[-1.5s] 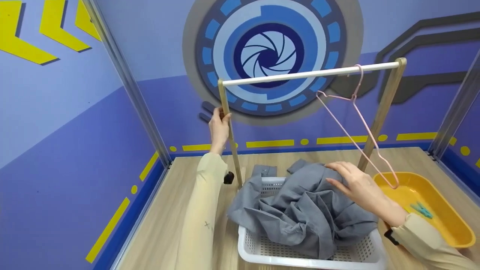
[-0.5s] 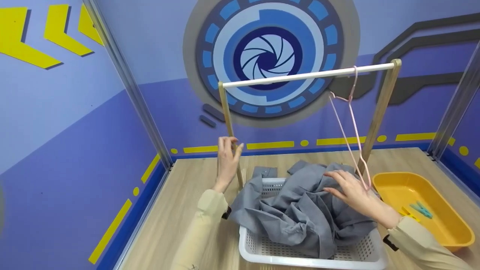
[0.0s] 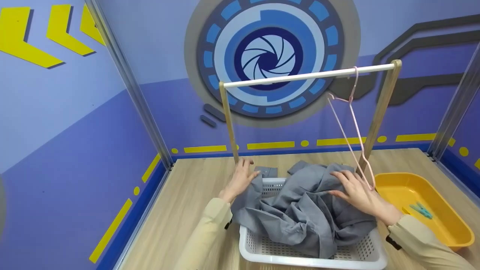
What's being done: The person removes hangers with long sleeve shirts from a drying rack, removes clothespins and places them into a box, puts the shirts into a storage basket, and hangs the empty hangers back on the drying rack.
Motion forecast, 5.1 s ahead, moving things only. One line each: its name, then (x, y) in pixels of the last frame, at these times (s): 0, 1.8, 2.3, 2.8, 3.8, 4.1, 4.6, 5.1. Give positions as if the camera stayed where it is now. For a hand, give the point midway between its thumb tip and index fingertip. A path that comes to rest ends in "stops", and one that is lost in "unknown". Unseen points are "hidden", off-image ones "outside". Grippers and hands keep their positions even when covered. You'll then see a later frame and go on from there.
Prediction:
left hand: (260, 170) (258, 190) (251, 184) (252, 179) (269, 171) (273, 170) (283, 171) (289, 173)
right hand: (333, 185) (345, 189) (359, 185) (350, 181) (342, 171) (340, 171) (335, 171) (324, 172)

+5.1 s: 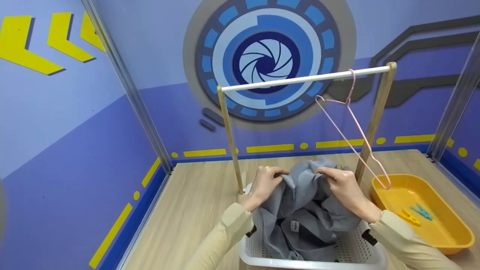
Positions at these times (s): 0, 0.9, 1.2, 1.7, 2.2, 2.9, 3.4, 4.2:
left hand: (288, 176) (291, 208) (293, 227) (295, 204) (293, 177) (293, 181) (294, 186) (289, 185)
right hand: (322, 174) (313, 207) (317, 224) (310, 202) (306, 176) (307, 182) (307, 187) (311, 185)

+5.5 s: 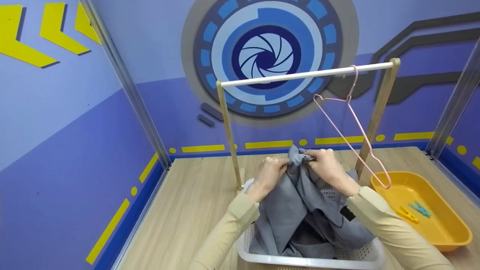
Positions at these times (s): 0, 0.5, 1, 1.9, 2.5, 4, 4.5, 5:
gray long sleeve shirt: (303, 204) (306, 211) (308, 221) (306, 229) (309, 225) stops
left hand: (292, 166) (296, 180) (293, 199) (292, 225) (295, 201) (267, 187) stops
right hand: (309, 162) (308, 174) (308, 201) (315, 228) (302, 201) (342, 181) unknown

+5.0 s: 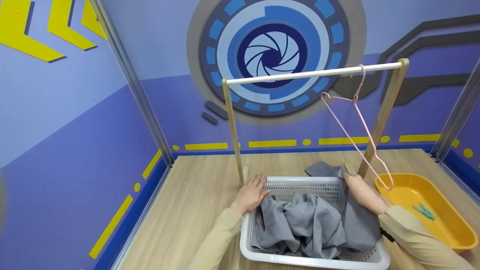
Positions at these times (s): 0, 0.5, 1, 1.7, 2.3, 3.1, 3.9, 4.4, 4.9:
right hand: (353, 182) (342, 184) (329, 185) (312, 203) (314, 221) (325, 229) (314, 181) (312, 169) (312, 182)

